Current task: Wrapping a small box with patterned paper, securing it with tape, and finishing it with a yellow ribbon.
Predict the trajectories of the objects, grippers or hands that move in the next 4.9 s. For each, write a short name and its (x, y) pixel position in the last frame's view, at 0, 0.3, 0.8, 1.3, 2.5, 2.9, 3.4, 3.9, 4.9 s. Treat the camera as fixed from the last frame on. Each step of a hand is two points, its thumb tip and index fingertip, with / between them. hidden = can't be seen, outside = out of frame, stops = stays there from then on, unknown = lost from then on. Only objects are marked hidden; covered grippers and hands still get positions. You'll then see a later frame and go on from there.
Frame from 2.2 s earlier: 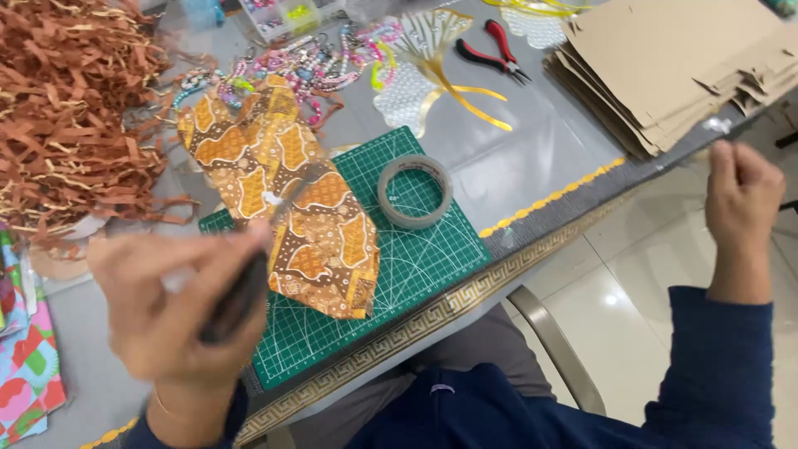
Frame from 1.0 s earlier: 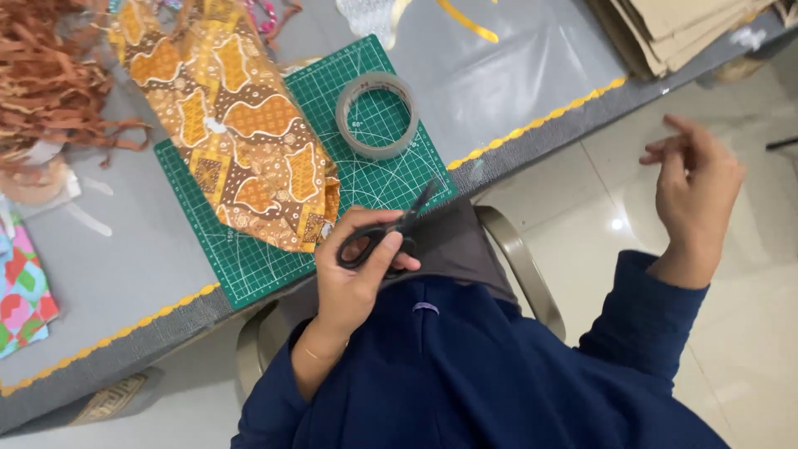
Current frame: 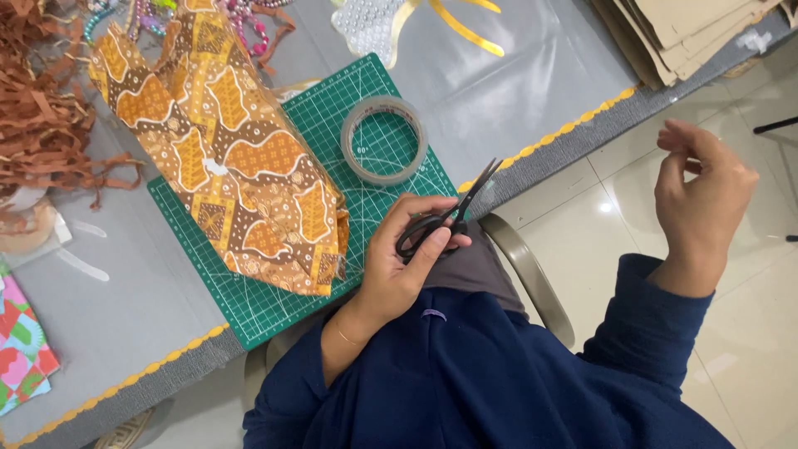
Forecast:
black-handled scissors: (451, 218) (439, 199) (456, 183) (504, 123) (487, 122) (487, 122) (487, 122) (487, 122) (518, 180)
roll of clear tape: (384, 140) (384, 140) (384, 140) (383, 138) (417, 228) (421, 222) (422, 217) (422, 203) (429, 201)
left hand: (442, 230)/(454, 204) (424, 218)/(432, 195) (429, 231)/(422, 181) (394, 180)/(403, 135) (367, 266)/(406, 202) (408, 256)/(401, 220) (392, 236)/(401, 228) (414, 216)/(420, 213) (445, 226)/(426, 203)
right hand: (684, 162)/(664, 127) (632, 133)/(670, 103) (458, 184)/(456, 178) (526, 100)/(513, 108) (423, 197)/(422, 184) (425, 188)/(419, 177) (435, 176)/(426, 172) (460, 155)/(460, 141) (529, 205)/(523, 158)

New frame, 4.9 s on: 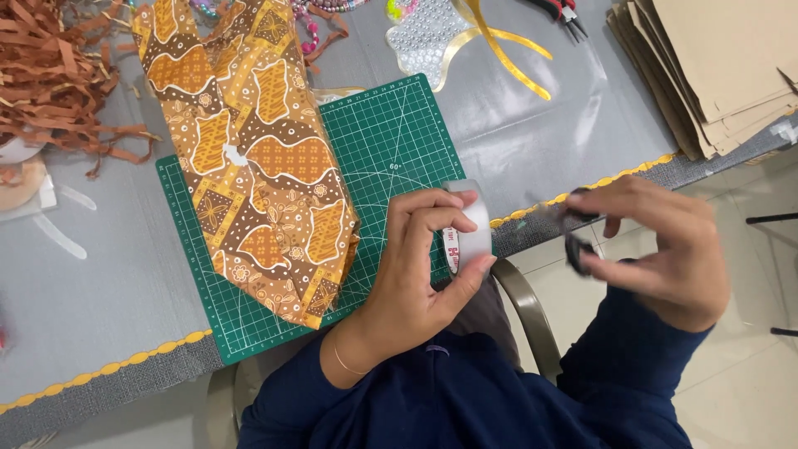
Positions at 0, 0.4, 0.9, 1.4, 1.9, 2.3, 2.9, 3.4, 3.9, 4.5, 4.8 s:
black-handled scissors: (569, 222) (543, 235) (543, 235) (547, 236) (537, 243) (573, 191) (533, 188) stops
roll of clear tape: (465, 228) (468, 231) (468, 232) (471, 231) (471, 230) (468, 232) (492, 217) (506, 166) stops
left hand: (484, 259)/(468, 229) (494, 266)/(480, 232) (494, 267)/(479, 232) (494, 268)/(481, 233) (497, 267)/(485, 231) (495, 267)/(469, 208) (509, 279)/(480, 228) (275, 306)/(230, 317) (307, 291)/(270, 299) (305, 289)/(284, 310) (300, 297)/(301, 300)
right hand: (571, 252)/(572, 200) (558, 260)/(556, 215) (561, 257)/(554, 219) (570, 250)/(556, 221) (553, 279)/(545, 225) (584, 207)/(587, 156) (468, 293)/(482, 202) (461, 207)/(507, 140) (325, 293)/(321, 303) (345, 293)/(331, 299) (331, 281)/(338, 293)

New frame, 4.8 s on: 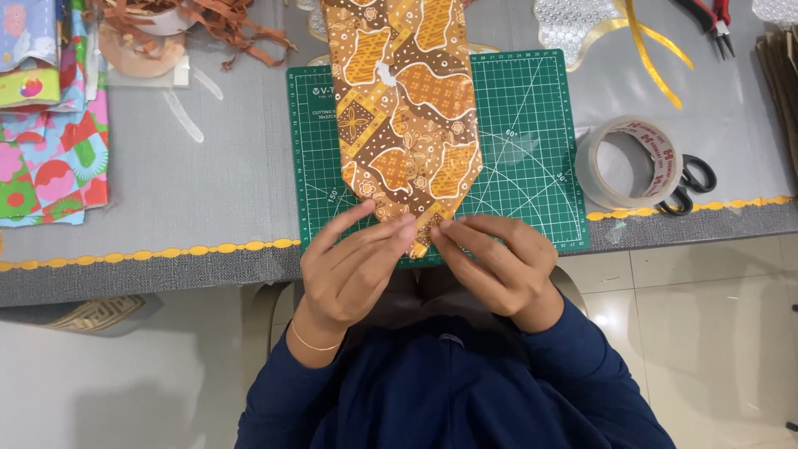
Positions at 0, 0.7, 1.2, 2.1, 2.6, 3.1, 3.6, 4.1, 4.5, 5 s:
left hand: (408, 232)/(419, 231) (395, 220)/(423, 203) (394, 191)/(353, 168) (414, 179)/(384, 120) (429, 178)/(374, 110) (363, 186)/(363, 118) (409, 172)/(372, 118) (420, 169)/(365, 105) (425, 173)/(373, 108) (427, 175)/(377, 109)
right hand: (440, 225)/(439, 240) (421, 203)/(427, 220) (431, 211)/(416, 203) (429, 239)/(442, 228) (422, 227)/(425, 235) (433, 178)/(419, 191) (418, 181)/(423, 180) (422, 164)/(430, 168) (443, 82)/(430, 72) (412, 37)/(384, 48)

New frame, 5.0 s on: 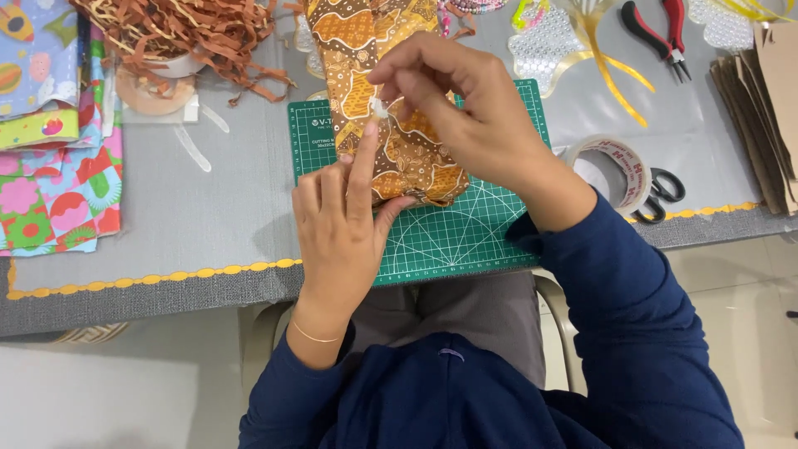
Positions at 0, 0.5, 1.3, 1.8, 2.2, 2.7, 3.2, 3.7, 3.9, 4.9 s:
box wrapped in orange-brown patterned paper: (391, 109) (392, 106) (396, 107) (394, 106) (394, 105) (394, 105) (395, 104) (394, 99) (404, 108) (407, 157)
left hand: (419, 194)/(372, 136) (417, 195)/(371, 136) (421, 195)/(337, 134) (420, 191)/(352, 133) (418, 191)/(356, 133) (421, 194)/(363, 134) (419, 190)/(365, 135) (375, 184)/(320, 124) (390, 207)/(324, 122) (392, 233)/(336, 162)
right hand: (401, 74)/(377, 84) (390, 96)/(389, 105) (428, 76)/(428, 89) (430, 187)/(441, 188) (418, 182)/(435, 182) (421, 176)/(428, 160) (420, 179)/(425, 177) (460, 166)/(470, 101) (464, 189)/(486, 109) (468, 262)/(491, 155)

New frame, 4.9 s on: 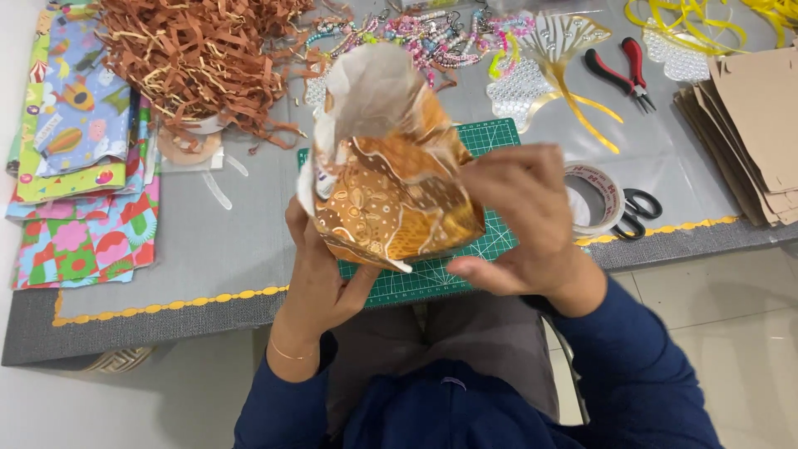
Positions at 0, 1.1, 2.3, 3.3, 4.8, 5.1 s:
box wrapped in orange-brown patterned paper: (389, 187) (396, 186) (395, 196) (393, 189) (405, 192) (403, 185)
left hand: (384, 255)/(331, 194) (391, 243)/(368, 193) (407, 256)/(427, 256) (383, 208)/(336, 108) (397, 210)/(337, 103) (393, 204)/(337, 105)
right hand: (443, 273)/(456, 182) (437, 252)/(453, 195) (420, 248)/(395, 199) (377, 179)/(413, 92) (383, 150)/(361, 94) (410, 188)/(388, 122)

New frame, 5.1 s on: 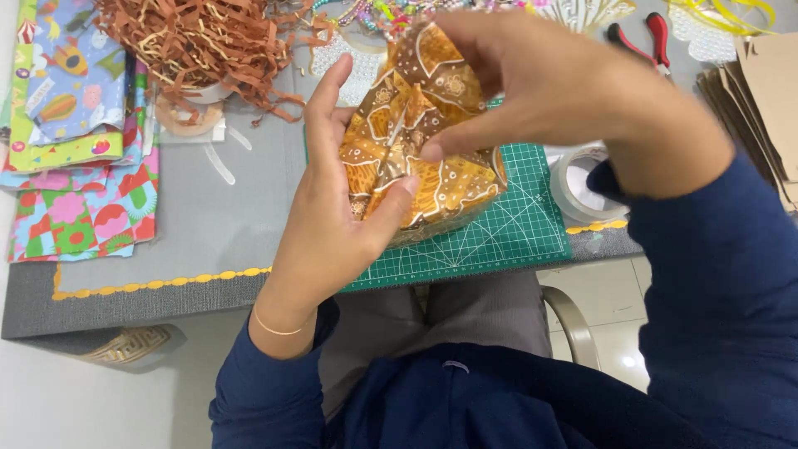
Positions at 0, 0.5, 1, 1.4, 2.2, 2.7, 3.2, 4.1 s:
box wrapped in orange-brown patterned paper: (418, 156) (414, 152) (409, 178) (418, 185) (460, 151) (443, 169) (429, 175) (422, 165)
left hand: (406, 176)/(350, 66) (428, 187)/(339, 71) (420, 200)/(404, 181) (430, 225)/(365, 178) (506, 212)/(437, 62) (483, 270)/(457, 168) (431, 245)/(464, 213) (442, 285)/(446, 224)
right hand: (425, 160)/(403, 88) (404, 113)/(399, 95) (443, 162)/(402, 151) (447, 221)/(418, 181) (496, 197)/(513, 125) (492, 257)/(511, 185) (467, 255)/(463, 261) (442, 255)/(444, 253)

